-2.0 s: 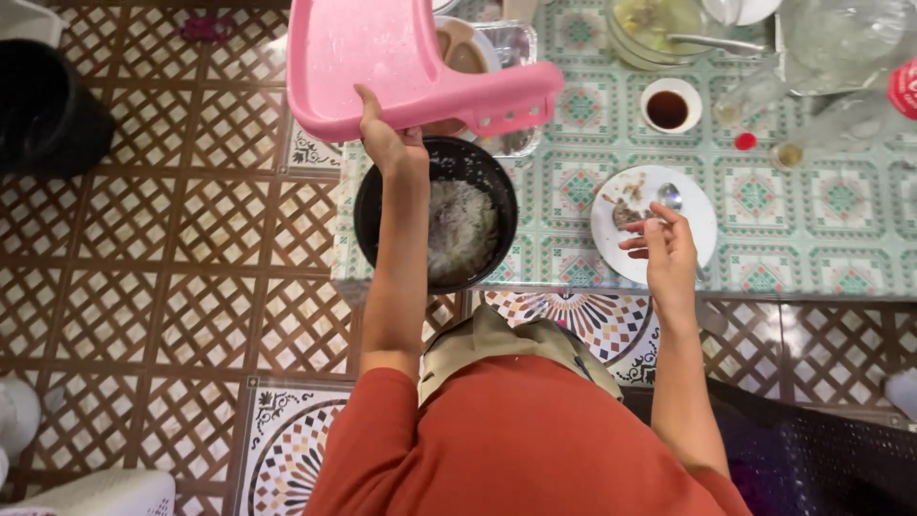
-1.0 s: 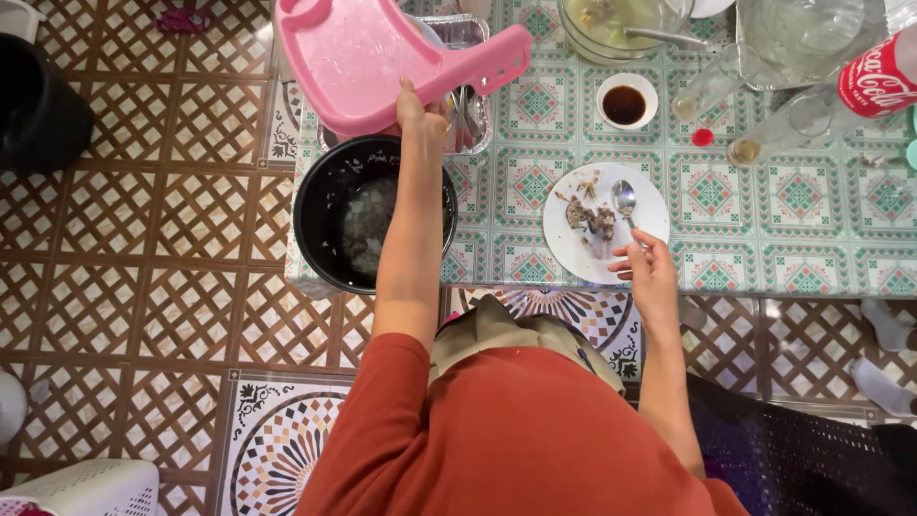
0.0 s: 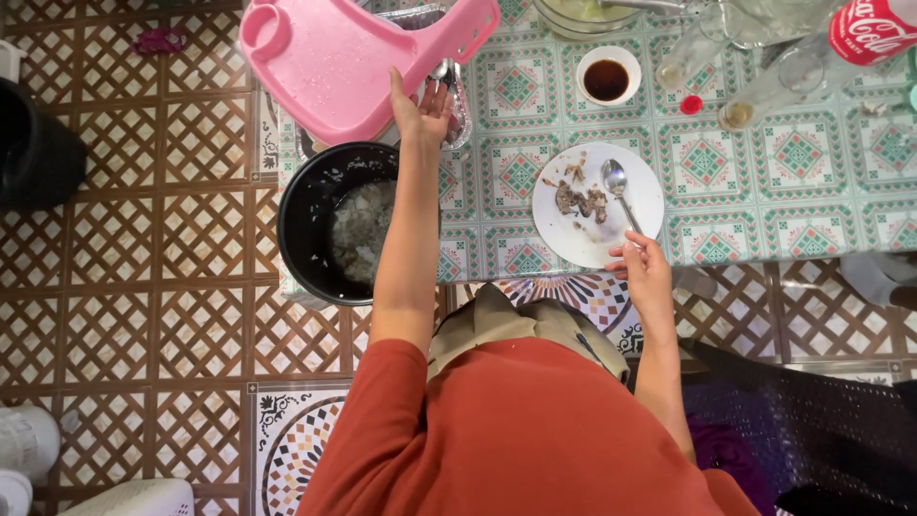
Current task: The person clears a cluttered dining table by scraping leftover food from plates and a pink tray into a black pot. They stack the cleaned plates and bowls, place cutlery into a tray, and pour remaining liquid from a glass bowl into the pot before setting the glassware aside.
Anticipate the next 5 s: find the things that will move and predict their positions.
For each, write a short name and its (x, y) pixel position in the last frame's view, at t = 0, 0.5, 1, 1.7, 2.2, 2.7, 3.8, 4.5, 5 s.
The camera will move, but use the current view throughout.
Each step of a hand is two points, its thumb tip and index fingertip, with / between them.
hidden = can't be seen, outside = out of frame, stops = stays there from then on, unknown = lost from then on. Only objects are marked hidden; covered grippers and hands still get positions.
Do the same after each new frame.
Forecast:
pink plastic high-chair tray: (341, 60) (343, 80) stops
white dinner plate: (598, 205) (598, 205) (604, 208) (519, 207) (341, 246) (321, 238) (273, 214) (282, 214) (265, 222)
metal spoon: (620, 192) (620, 192) (640, 183) (621, 125) (466, 116) hidden hidden hidden hidden
food scraps and bones: (579, 199) (579, 199) (589, 206) (495, 210) (320, 256) (300, 243) (291, 221) (296, 214) (280, 223)
left hand: (394, 68)/(416, 92) (543, 190)/(522, 185) (565, 193)/(557, 205) (431, 206)/(459, 204) (238, 287)/(271, 271) (208, 277)/(269, 248) (167, 264)/(212, 239) (197, 258)/(232, 235) (182, 270)/(220, 247)
right hand: (628, 241)/(623, 232) (628, 227)/(639, 218) (656, 220)/(657, 222) (635, 172)/(639, 173) (483, 149)/(483, 140) (283, 207)/(282, 139) (313, 316)/(275, 268) (252, 323)/(222, 267) (334, 281)/(334, 221)

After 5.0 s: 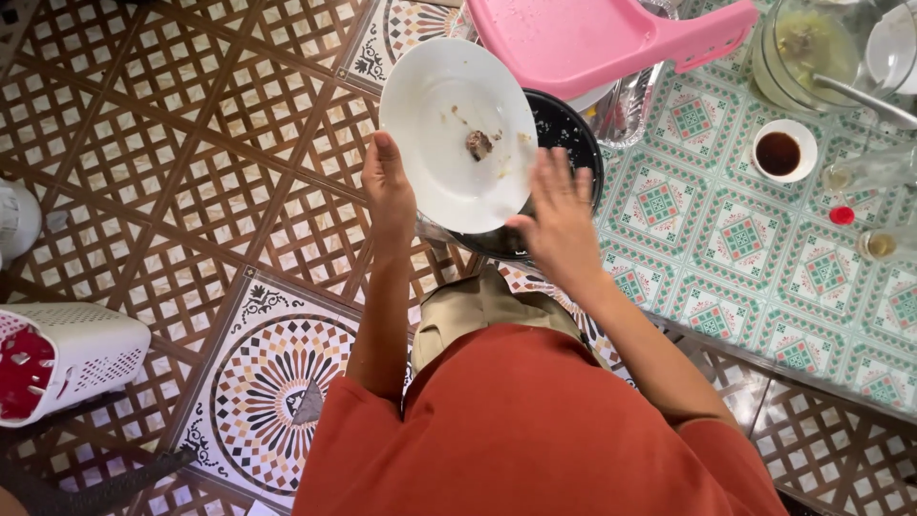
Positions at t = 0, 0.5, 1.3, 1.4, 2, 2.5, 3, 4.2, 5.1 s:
white dinner plate: (458, 135) (449, 158) (456, 171) (447, 165) (448, 149) (677, 252) (652, 253) (634, 233) (634, 233)
food scraps and bones: (479, 143) (518, 147) hidden hidden hidden hidden hidden hidden hidden
small white sauce bowl: (784, 151) (784, 151) (784, 151) (784, 151) (784, 151) (784, 151) (784, 151) (792, 155) (667, 175)
left hand: (379, 145)/(406, 138) (379, 169)/(405, 173) (392, 180)/(414, 173) (382, 182)/(406, 176) (370, 185)/(390, 169) (611, 227)/(620, 232) (608, 230)/(600, 240) (756, 152)/(744, 147) (599, 181)/(591, 172)
right hand: (499, 226)/(525, 168) (485, 220)/(496, 161) (487, 204)/(505, 149) (499, 209)/(520, 164) (562, 191)/(558, 170) (743, 301)/(764, 271) (703, 297)/(723, 273) (784, 297)/(772, 283) (758, 265)/(740, 253)

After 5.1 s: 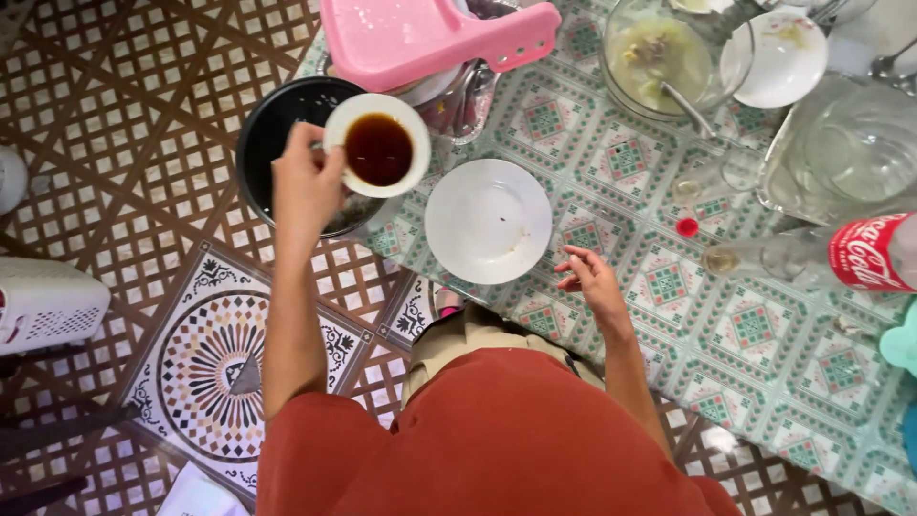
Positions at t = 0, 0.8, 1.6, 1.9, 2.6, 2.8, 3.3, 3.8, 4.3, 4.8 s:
small white sauce bowl: (377, 145) (242, 121) (573, 230) (584, 229) stops
long metal serving spoon: (685, 107) (685, 107) (685, 107) (670, 105) (689, 82) (698, 72) (589, 113) (489, 99) (464, 122) (464, 122)
left hand: (339, 150)/(339, 142) (217, 141)/(214, 142) (558, 234)/(549, 225) (540, 253)/(543, 245) (526, 261)/(528, 256) (526, 257)/(530, 252) (508, 240)/(513, 236) (473, 244)/(478, 240) (567, 205)/(565, 205) (645, 76)/(590, 78)
right hand: (574, 257)/(565, 245) (559, 271)/(558, 261) (674, 152)/(620, 196) (707, 103)/(662, 135) (705, 91)/(678, 113) (683, 101)/(696, 111) (640, 130)/(602, 161) (478, 125)/(479, 142) (574, 231)/(569, 222) (626, 307)/(616, 299)

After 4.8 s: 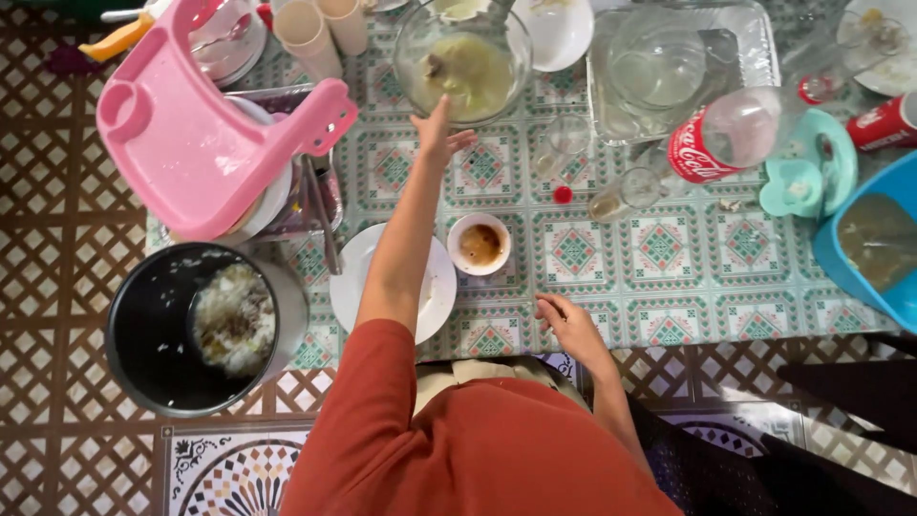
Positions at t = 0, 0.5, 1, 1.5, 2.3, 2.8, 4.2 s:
large smooth glass bowl: (463, 60) (463, 72) (450, 166) (393, 224) (278, 274) (223, 279) (158, 299)
left hand: (448, 97)/(409, 117) (448, 129)/(415, 122) (431, 224)/(406, 196) (346, 322)/(298, 288) (221, 409)/(216, 366) (239, 196)/(137, 153) (125, 323)/(135, 327)
right hand: (540, 302)/(533, 295) (548, 284)/(543, 276) (514, 197)/(526, 187) (468, 263)/(460, 239) (389, 297)/(371, 247) (336, 289)/(325, 241) (267, 283)/(251, 222)

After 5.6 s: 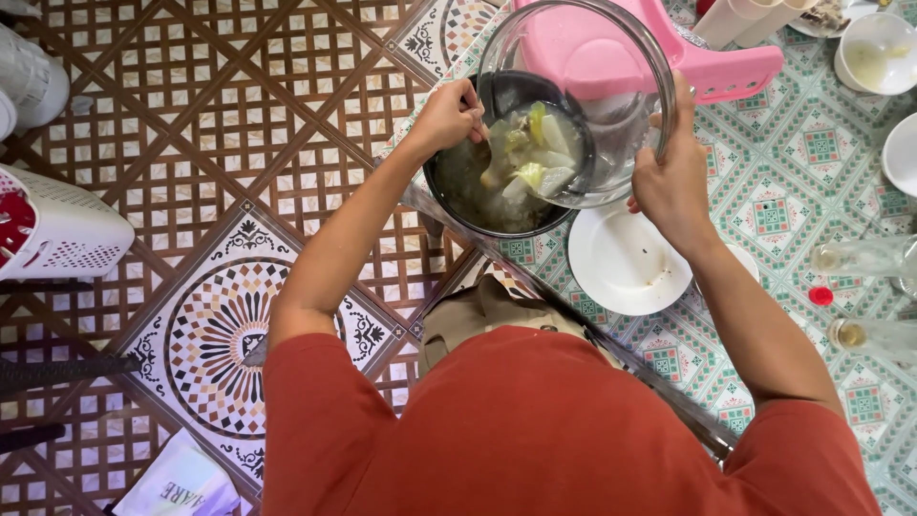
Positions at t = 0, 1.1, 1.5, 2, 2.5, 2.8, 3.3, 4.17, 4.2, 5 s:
white dinner plate: (632, 252) (632, 252) (632, 252) (632, 252) (632, 252) (626, 246) (687, 196) (723, 167) stops
large smooth glass bowl: (576, 103) (530, 127) (533, 133) (685, 154) (791, 218) (768, 222) (771, 211) (657, 231) stops
left hand: (478, 108)/(475, 113) (474, 115)/(482, 116) (472, 128)/(475, 124) (584, 100)/(571, 116) (593, 283)/(579, 286) (572, 262)/(569, 271) (647, 240)/(637, 232) (589, 281)/(588, 280) (590, 282)/(589, 280) (787, 368)/(762, 371)
right hand: (653, 155)/(681, 68) (608, 203)/(601, 141) (614, 210)/(610, 145) (725, 238)/(736, 178) (776, 287)/(809, 276) (768, 288)/(791, 273) (772, 277)/(795, 262) (683, 284)/(699, 267) (684, 282)/(698, 265) (868, 377)/(836, 361)

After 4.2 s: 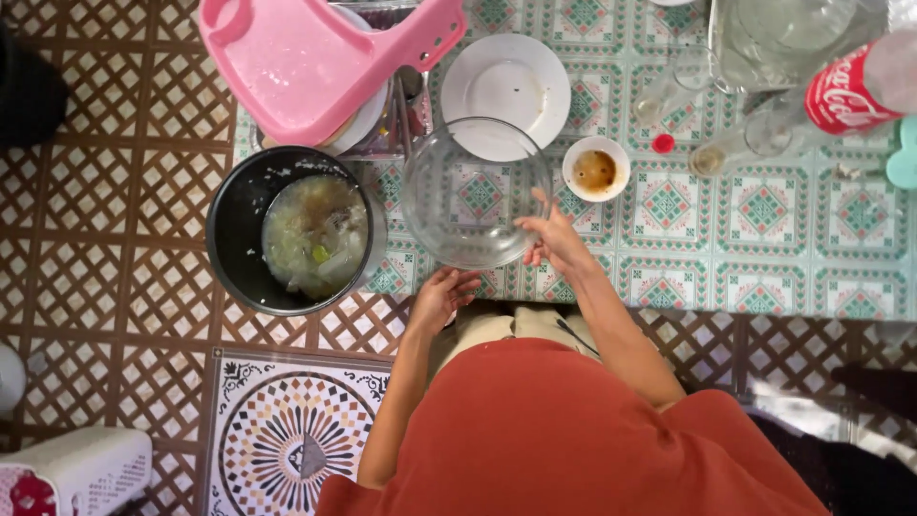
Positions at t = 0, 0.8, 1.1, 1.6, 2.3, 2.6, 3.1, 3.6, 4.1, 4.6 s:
swirl-patterned glass bowl: (794, 20) (794, 20) (794, 20) (778, 7) outside outside (622, 112) (530, 126) (489, 155) (485, 159)
plastic Coca-Cola bottle: (848, 95) (848, 95) (848, 95) (835, 96) (913, 112) stops
left hand: (457, 271)/(458, 269) (629, 254)/(617, 267) (782, 27)/(762, 27) (734, 27)/(707, 33) outside (729, 4)/outside (557, 122)/(545, 74) (457, 107)/(463, 80) (432, 111)/(440, 115) (441, 110)/(452, 106)
right hand: (525, 224)/(537, 196) (704, 214)/(685, 210) (916, 143)/outside (860, 86)/outside outside (865, 159)/(857, 130) (707, 117)/(631, 115) (584, 141)/(543, 129) (564, 132)/(512, 152) (558, 140)/(505, 156)

